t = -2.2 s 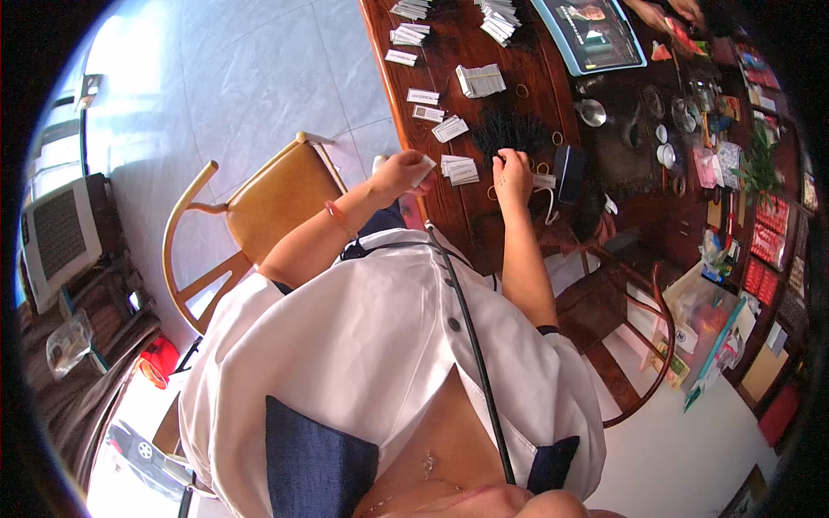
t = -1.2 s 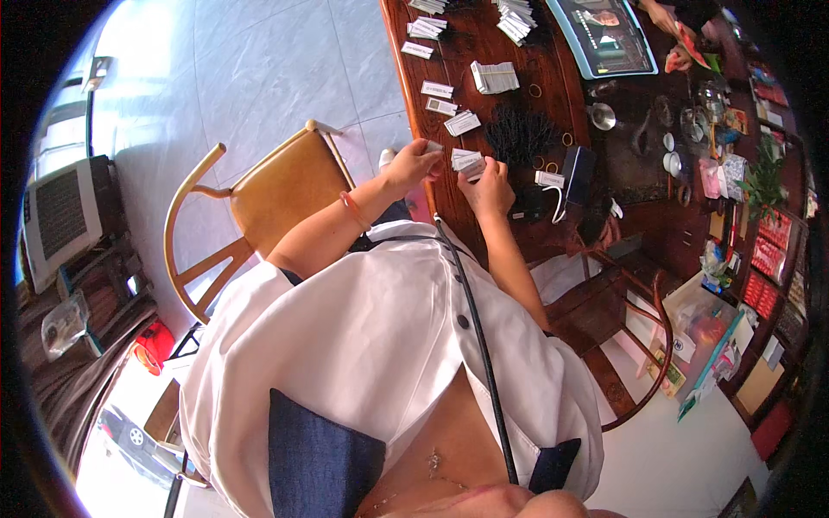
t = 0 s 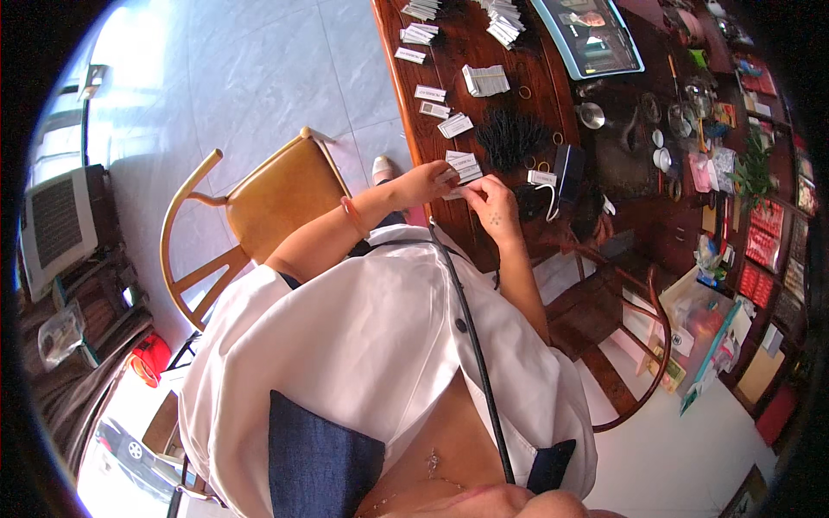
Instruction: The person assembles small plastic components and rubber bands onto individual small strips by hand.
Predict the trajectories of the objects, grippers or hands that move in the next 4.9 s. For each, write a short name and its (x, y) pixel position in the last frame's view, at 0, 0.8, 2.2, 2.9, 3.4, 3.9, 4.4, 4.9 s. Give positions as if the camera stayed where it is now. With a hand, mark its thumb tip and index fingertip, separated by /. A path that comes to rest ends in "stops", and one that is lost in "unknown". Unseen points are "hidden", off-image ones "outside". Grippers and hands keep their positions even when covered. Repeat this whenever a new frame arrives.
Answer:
small white paper tag: (452, 189) (461, 161) (429, 147) (445, 143) (457, 145) (466, 153) stops
small white paper tag: (457, 193) (462, 162) hidden hidden hidden hidden hidden hidden
thin black tag string: hidden hidden (507, 153) (488, 156) (478, 163) (473, 155) stops
left hand: (454, 186)/(454, 173) (465, 165)/(475, 164) (444, 162)/(433, 155) (463, 160)/(452, 151) (466, 158)/(464, 156) (465, 170)/(466, 161) (456, 166)/(464, 146) (457, 164)/(464, 149)
right hand: (467, 190)/(470, 188) (455, 190)/(475, 153) (505, 159)/(510, 157) (485, 180)/(493, 160) (481, 169)/(488, 167) (472, 162)/(481, 163) (471, 163)/(475, 162) (471, 162)/(470, 167)

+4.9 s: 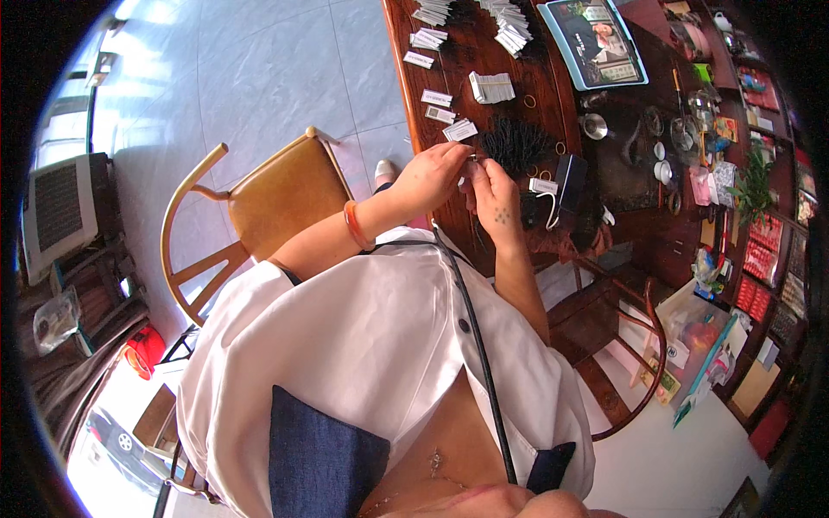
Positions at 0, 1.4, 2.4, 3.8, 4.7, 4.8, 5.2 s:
small white paper tag: (469, 161) (479, 177) (477, 177) (474, 179) (473, 192) (471, 191) (464, 190)
thin black tag string: (474, 158) (490, 175) (485, 174) (488, 181) (491, 184) (495, 183) (477, 183)
left hand: (461, 169)/(468, 154) (476, 185)/(485, 171) (472, 186)/(473, 169) (479, 191)/(479, 178) (478, 193)/(482, 183) (473, 191)/(477, 186) (472, 176)/(473, 172)
right hand: (474, 167)/(473, 172) (491, 183)/(496, 167) (490, 182)/(495, 177) (498, 176)/(491, 174) (501, 182)/(501, 178) (514, 180)/(513, 174) (471, 201)/(474, 189)

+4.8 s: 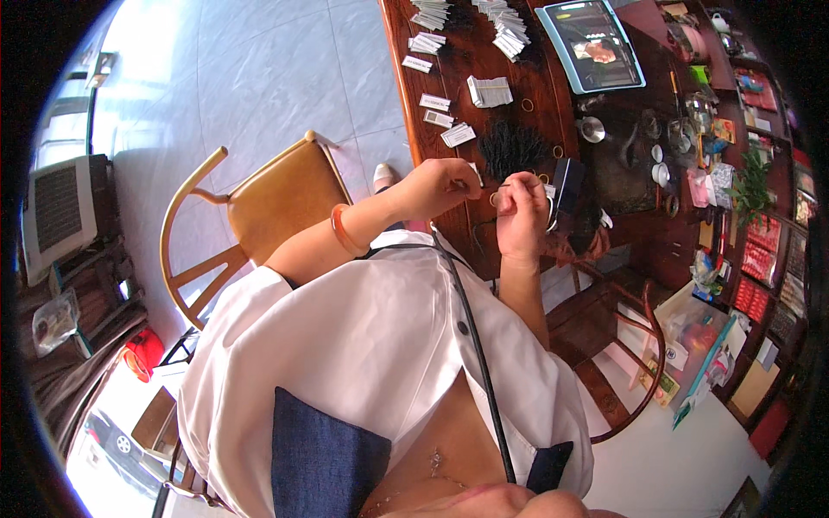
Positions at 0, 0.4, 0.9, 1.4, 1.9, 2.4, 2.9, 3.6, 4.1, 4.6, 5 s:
small white paper tag: (468, 196) (462, 194) (468, 213) hidden hidden hidden (470, 211) (445, 197) (445, 121) (433, 114) (433, 114)
thin black tag string: (492, 188) (475, 188) (480, 212) (487, 184) (508, 184) (500, 186) (498, 192) (474, 190) hidden hidden hidden
small white paper tag: hidden hidden hidden hidden hidden hidden hidden hidden (459, 137) (460, 138) (443, 159)
left hand: (470, 195)/(475, 190) (470, 180)/(470, 177) (483, 203)/(485, 206) (482, 184)/(480, 186) (485, 187)/(489, 190) (488, 193)/(489, 189) (486, 195)/(488, 204) (463, 204)/(459, 204) (442, 132)/(442, 128) (454, 134)/(453, 127) (451, 158)/(445, 161)
right hand: (511, 184)/(510, 179) (469, 205)/(471, 194) (485, 207)/(495, 195) (489, 191)/(497, 185) (528, 180)/(532, 177) (521, 178)/(520, 175) (522, 175)/(518, 172) (485, 187)/(484, 186) (448, 149)/(477, 133) (453, 154)/(478, 134) (475, 182)/(481, 175)

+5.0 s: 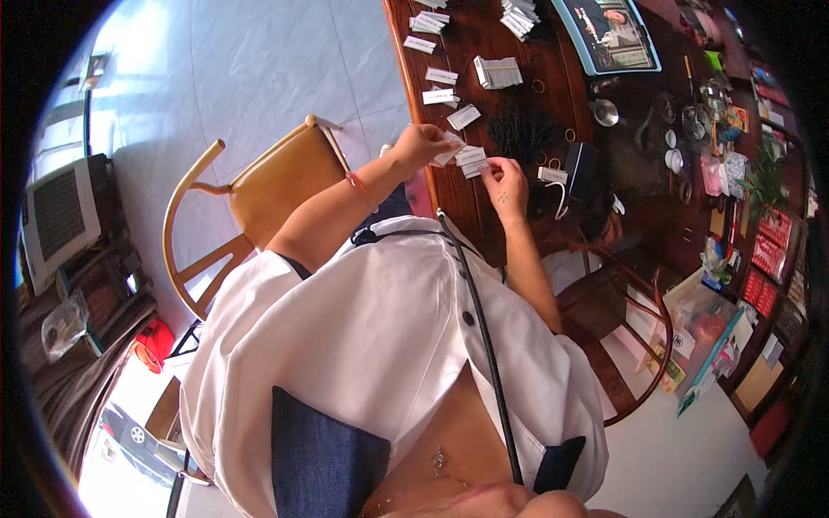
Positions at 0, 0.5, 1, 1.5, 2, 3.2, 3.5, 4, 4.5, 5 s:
small white paper tag: (451, 144) (451, 180) (449, 174) (440, 154) (431, 152) (466, 173) (466, 173) (462, 179) (454, 175) (450, 157)
small white paper tag: (444, 155) (451, 196) (463, 207) stops
left hand: (459, 143)/(453, 145) (453, 188)/(449, 181) (447, 177)/(447, 177) (442, 148)/(447, 150) (432, 148)/(439, 148) (471, 160)/(476, 164) (472, 162)/(477, 164) (470, 170)/(474, 171) (462, 168)/(465, 166) (459, 162)/(456, 161)
right hand: (484, 167)/(490, 160) (470, 187)/(473, 186) (461, 167)/(488, 150) (463, 172)/(480, 153) (463, 171)/(479, 157) (457, 189)/(482, 152) (457, 189)/(483, 154) (455, 193)/(480, 160) (519, 156)/(524, 153) (519, 158)/(526, 161)

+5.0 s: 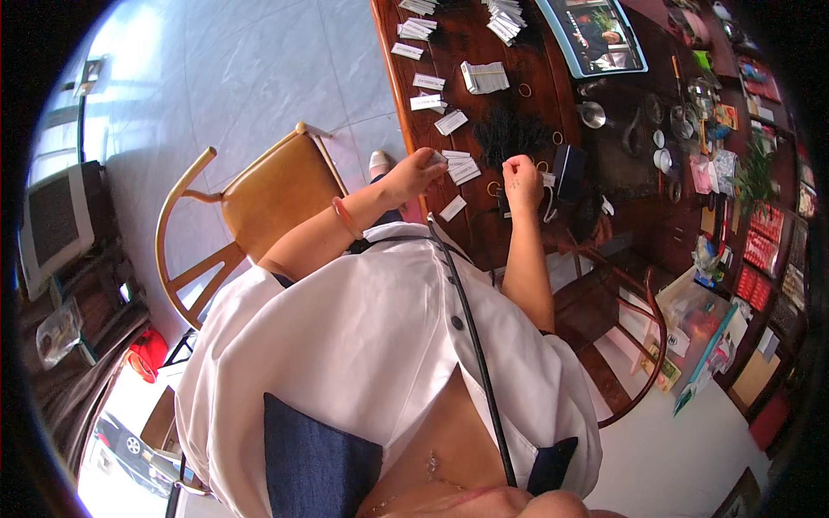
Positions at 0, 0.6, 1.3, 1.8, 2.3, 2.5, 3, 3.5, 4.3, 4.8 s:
small white paper tag: (438, 162) (439, 145) (450, 154) (462, 160) (463, 162) (463, 159) (463, 164) stops
thin black tag string: (506, 161) (489, 193) (470, 177) (468, 164) stops
left hand: (447, 167)/(444, 166) (457, 163)/(448, 153) (463, 171)/(457, 163) (464, 170)/(463, 170) (454, 174)/(465, 155) (455, 171)/(464, 152) (456, 179)/(465, 160) (458, 174)/(467, 156) (466, 176)/(467, 167) (459, 182)/(466, 163)
right hand: (507, 162)/(513, 165) (492, 198)/(498, 190) (471, 184)/(476, 176) (469, 168)/(480, 170) (470, 166)/(479, 163) (469, 168)/(477, 166) stops

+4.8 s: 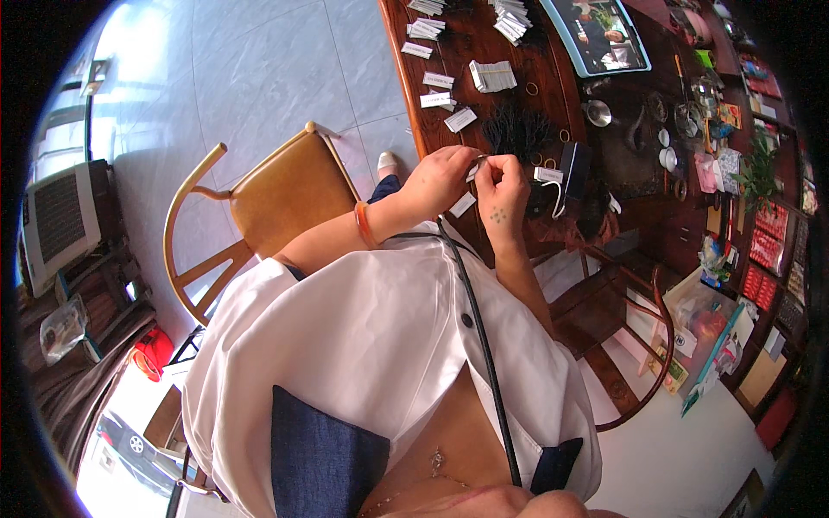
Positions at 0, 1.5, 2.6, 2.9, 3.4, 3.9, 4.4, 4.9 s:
small white paper tag: (477, 161) (479, 171) (473, 174) (473, 177) (479, 174) (479, 173) (483, 178) (482, 184)
thin black tag string: (482, 158) (497, 166) (495, 167) (489, 173) (497, 175) (516, 170) (506, 175) (502, 181)
left hand: (470, 175)/(476, 156) (477, 178)/(479, 182) (484, 178)/(488, 168) (485, 180)/(487, 175) (488, 184)/(490, 172) (488, 182)/(491, 169) (485, 185)/(484, 175) (488, 192)/(485, 187)
right hand: (481, 162)/(489, 164) (508, 154)/(503, 151) (510, 166)/(508, 156) (497, 177)/(496, 167) (500, 180)/(503, 172) (534, 163)/(531, 162) (528, 166)/(509, 161) (510, 177)/(505, 168)

